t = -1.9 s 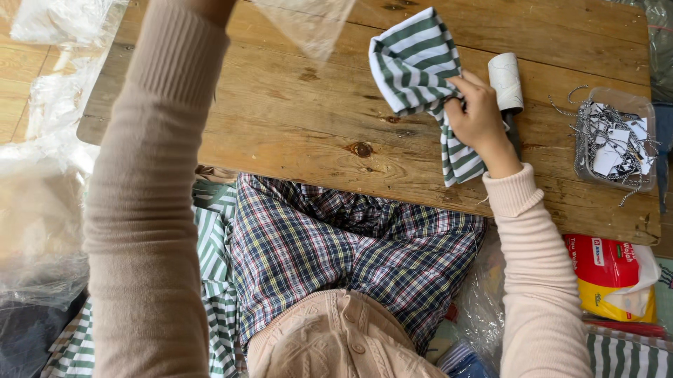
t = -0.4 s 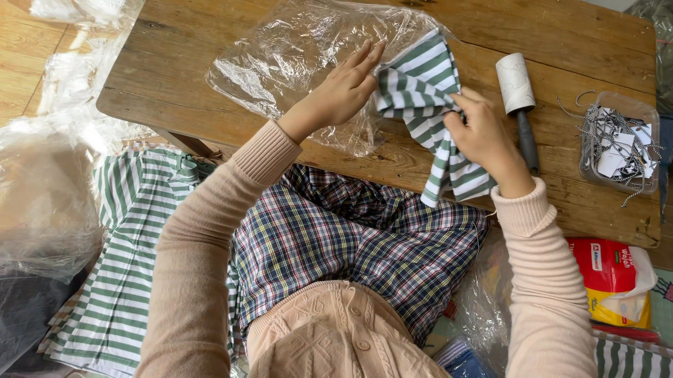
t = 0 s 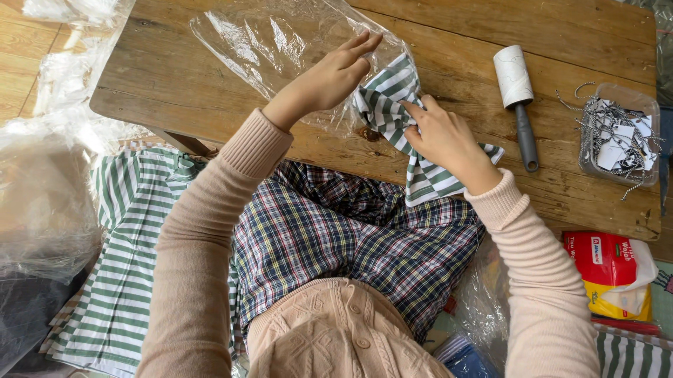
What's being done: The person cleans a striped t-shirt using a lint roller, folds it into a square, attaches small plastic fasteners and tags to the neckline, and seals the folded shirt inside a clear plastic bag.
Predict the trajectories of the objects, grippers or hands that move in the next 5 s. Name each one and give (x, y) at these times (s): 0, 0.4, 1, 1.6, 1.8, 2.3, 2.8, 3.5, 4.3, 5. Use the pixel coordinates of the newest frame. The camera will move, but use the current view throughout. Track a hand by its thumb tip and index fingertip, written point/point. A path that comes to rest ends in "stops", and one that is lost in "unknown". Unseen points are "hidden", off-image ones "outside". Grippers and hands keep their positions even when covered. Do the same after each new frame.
green and white striped t-shirt: (412, 126) (413, 116) (386, 135) (369, 110) (371, 108) (371, 106) (373, 102) (366, 89) (325, 37) (312, 1)
clear plastic bag: (294, 58) (309, 56) (315, 57) (339, 48) (342, 49) (338, 53) (337, 47) (339, 40) (317, 23) outside
left hand: (368, 59)/(379, 37) (373, 91)/(370, 62) (386, 80)/(386, 52) (394, 112)/(373, 46) (341, 126)/(316, 102) (332, 119)/(318, 109) (309, 90)/(308, 92) (307, 111)/(307, 90) (297, 110)/(305, 81) (299, 110)/(302, 78)
right hand: (409, 127)/(402, 102) (424, 114)/(414, 87) (376, 124)/(375, 101) (367, 120)/(374, 70) (379, 120)/(377, 88) (343, 126)/(346, 107) (344, 127)/(336, 93) (342, 97)/(351, 61) (296, 44)/(293, 12) (286, 2)/outside

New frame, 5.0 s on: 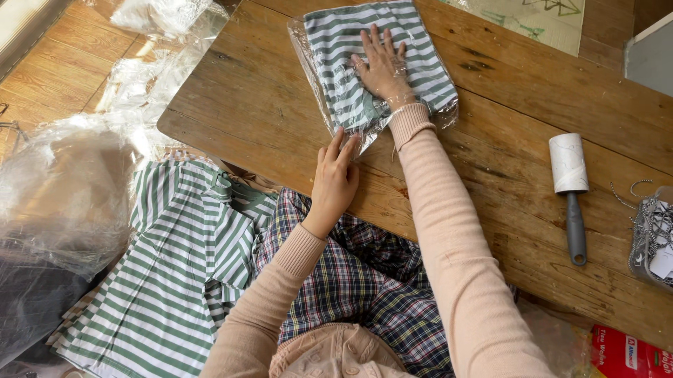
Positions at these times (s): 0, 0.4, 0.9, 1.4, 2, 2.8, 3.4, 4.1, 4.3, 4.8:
green and white striped t-shirt: (376, 63) (390, 85) (394, 97) (393, 106) (391, 106) (386, 102) stops
clear plastic bag: (373, 68) (390, 94) (393, 107) (392, 117) (390, 116) (385, 115) stops
left hand: (347, 165)/(356, 137) (353, 168)/(357, 155) (353, 186)/(349, 180) (339, 185)/(350, 175) (364, 138)/(371, 114) (368, 136)/(369, 113) (370, 140)/(369, 116) stops
right hand: (351, 59)/(361, 33) (397, 130)/(400, 90) (416, 159)/(422, 118) (387, 203)/(391, 175) (358, 187)/(350, 182) (361, 189)/(368, 179) (385, 213)/(394, 199) (404, 182)/(399, 175) (399, 184)/(401, 178) (413, 201)/(413, 201)

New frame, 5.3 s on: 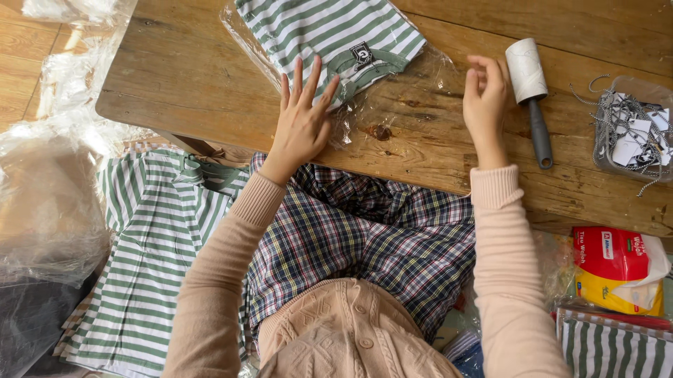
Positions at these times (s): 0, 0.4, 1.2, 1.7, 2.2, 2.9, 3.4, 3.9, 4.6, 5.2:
green and white striped t-shirt: (328, 37) (328, 31) (331, 40) (332, 58) (381, 25) (377, 43) (380, 48) (436, 82) (393, 117) (397, 114)
clear plastic bag: (331, 47) (329, 40) (332, 50) (332, 67) (380, 35) (376, 53) (377, 55) (434, 82) (393, 108) (395, 114)
left hand: (328, 112)/(336, 74) (328, 143)/(336, 100) (320, 79)/(314, 40) (267, 3)/(261, 4) outside (333, 144)/(354, 119) (347, 126)/(354, 116) outside (332, 15)/(330, 13) (332, 40)/(335, 35)
right hand: (471, 72)/(465, 61) (425, 45)/(430, 34) (400, 54)/(411, 17) outside outside (476, 103)/(459, 76) (466, 87)/(456, 83) outside (457, 10)/(455, 14) (467, 44)/(468, 43)

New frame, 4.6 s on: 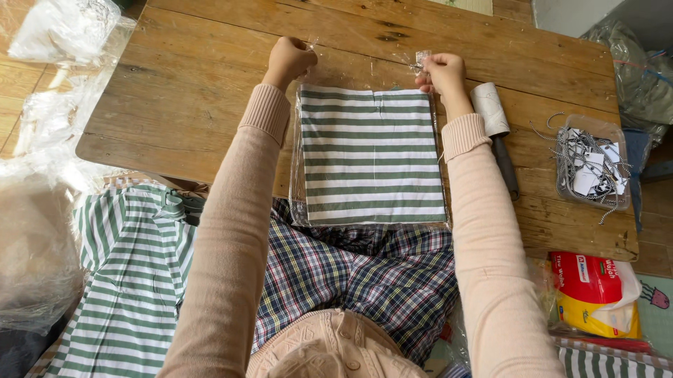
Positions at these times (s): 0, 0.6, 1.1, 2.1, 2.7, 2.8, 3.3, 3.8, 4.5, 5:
green and white striped t-shirt: (370, 155) (371, 154) (372, 159) (367, 154) (370, 164) (369, 167) (385, 103) (372, 116) (372, 123) (602, 256)
clear plastic bag: (370, 147) (369, 154) (370, 159) (367, 154) (368, 164) (369, 167) (385, 103) (374, 116) (373, 124) (602, 256)
left hand: (310, 64)/(307, 63) (308, 90)/(311, 85) (301, 104)/(300, 105) (369, 103)/(341, 76) (309, 106)/(298, 98) (316, 93)/(312, 91) (371, 63)/(362, 36) (371, 104)/(350, 65) (326, 104)/(293, 88) (447, 146)/(447, 121)
right hand: (423, 60)/(423, 63) (433, 91)/(434, 91) (438, 98)/(430, 102) (374, 92)/(399, 75) (300, 125)/(335, 94) (296, 124)/(328, 88) (448, 60)/(439, 55) (375, 89)/(401, 64) (428, 113)/(454, 102) (559, 222)/(583, 211)

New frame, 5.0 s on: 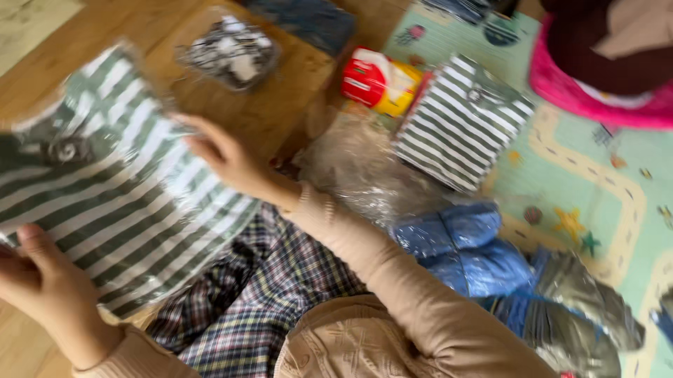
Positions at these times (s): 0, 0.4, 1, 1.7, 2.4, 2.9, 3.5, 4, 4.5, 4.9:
green and white striped t-shirt: (121, 189) (500, 87) (486, 87) (349, 175) stops
clear plastic bag: (121, 189) (500, 87) (486, 87) (349, 175) stops
green and white striped t-shirt: outside outside outside outside outside outside outside outside outside (30, 266)
left hand: (36, 222)/outside (441, 79)/(428, 70) (449, 136)/(445, 100) (274, 241)/(258, 216) outside outside outside unknown
right hand: (200, 138)/(197, 112) (531, 131)/(546, 114) (478, 108)/(516, 92) (440, 117)/(473, 93) outside outside outside unknown

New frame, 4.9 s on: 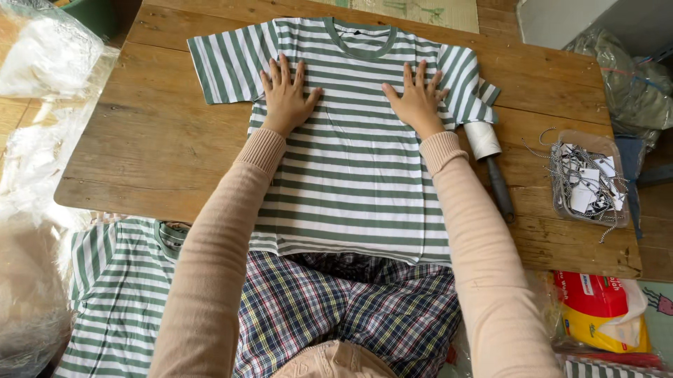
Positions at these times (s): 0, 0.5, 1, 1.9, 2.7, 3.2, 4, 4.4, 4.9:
lint roller with grey handle: (488, 155) (490, 151) (467, 89) (428, 33) (316, 101) (312, 275) (412, 164) (520, 129) hidden
left hand: (322, 87)/(301, 57) (339, 126)/(313, 91) (339, 131)/(312, 97) (337, 130)/(310, 96) (298, 103)/(291, 84) (300, 125)/(292, 113) (341, 143)/(333, 111) (339, 143)/(332, 111) (313, 93)/(304, 65)
right hand: (384, 83)/(407, 62) (480, 159)/(513, 153) (474, 106)/(482, 108) (443, 49)/(450, 52) (356, 101)/(365, 102) (343, 244)/(347, 236) (424, 164)/(432, 163) (522, 133)/(528, 139) (501, 105)/(519, 98)

